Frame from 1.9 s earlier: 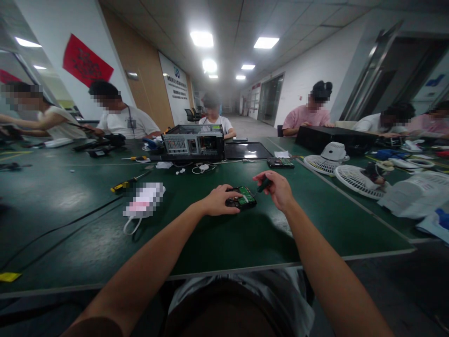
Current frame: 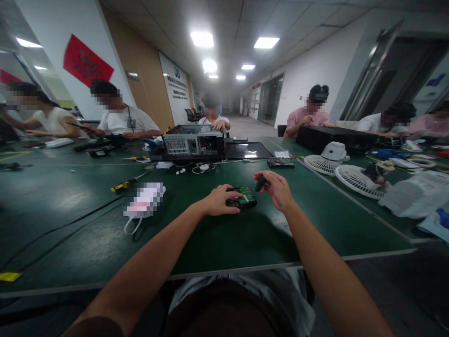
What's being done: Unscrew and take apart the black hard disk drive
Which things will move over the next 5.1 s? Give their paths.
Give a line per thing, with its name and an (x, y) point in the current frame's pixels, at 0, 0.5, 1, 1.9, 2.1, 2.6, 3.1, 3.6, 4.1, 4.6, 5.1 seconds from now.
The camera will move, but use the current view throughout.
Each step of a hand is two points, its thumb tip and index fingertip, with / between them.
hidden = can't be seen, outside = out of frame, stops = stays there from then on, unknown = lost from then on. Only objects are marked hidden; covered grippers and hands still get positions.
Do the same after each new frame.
right hand: (264, 172)/(257, 175) (265, 171)/(257, 172) (263, 173)/(257, 170) (260, 175)/(259, 168) (260, 174)/(259, 166) (257, 177)/(263, 167) stops

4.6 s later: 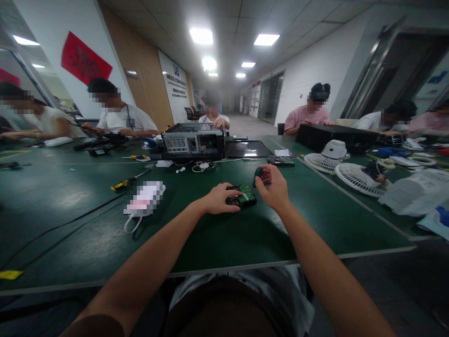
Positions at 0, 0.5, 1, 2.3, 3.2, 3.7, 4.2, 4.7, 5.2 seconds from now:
green-handled screwdriver: (257, 175) (259, 175) (259, 176) (264, 162) (267, 162) (268, 164) stops
left hand: (239, 210)/(243, 195) (239, 210)/(243, 195) (239, 210)/(243, 194) (249, 188)/(251, 178) (247, 188)/(249, 177) (248, 189)/(249, 179) stops
right hand: (257, 178)/(260, 167) (257, 175)/(263, 167) (256, 176)/(263, 168) (262, 163)/(264, 157) (265, 171)/(273, 156) (264, 169)/(271, 158) (266, 168)/(271, 157) (265, 167)/(270, 158) (269, 167)/(271, 158)

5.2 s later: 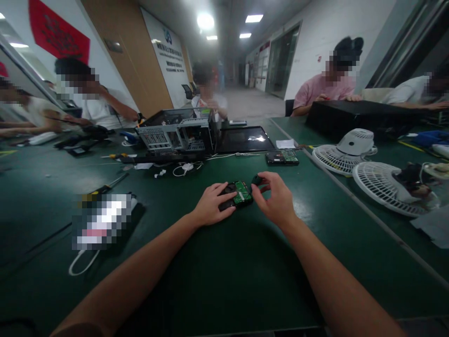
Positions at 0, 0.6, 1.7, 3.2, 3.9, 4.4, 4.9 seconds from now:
left hand: (233, 208)/(237, 193) (234, 213)/(238, 197) (232, 215)/(237, 198) (233, 211)/(237, 196) (231, 210)/(236, 202) stops

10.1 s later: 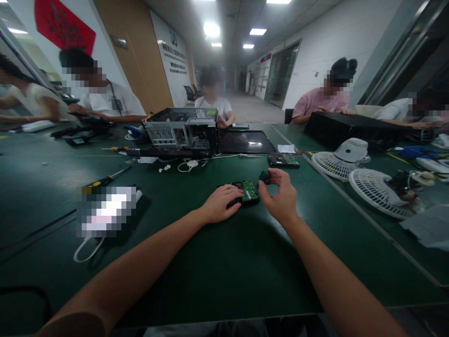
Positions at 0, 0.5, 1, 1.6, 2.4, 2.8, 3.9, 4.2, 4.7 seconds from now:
green-handled screwdriver: (263, 178) (281, 172) (300, 190) (304, 178) (271, 184) (256, 188) (266, 196) stops
left hand: (240, 205)/(247, 196) (240, 205)/(246, 196) (240, 204)/(237, 181) (242, 200)/(233, 177) (243, 201)/(234, 177) (242, 207)/(235, 177) (241, 211)/(239, 181) stops
right hand: (261, 183)/(269, 169) (279, 174)/(288, 159) (293, 184)/(294, 184) (296, 175)/(299, 175) (265, 180)/(264, 179) (249, 186)/(246, 185) (248, 200)/(241, 198) stops

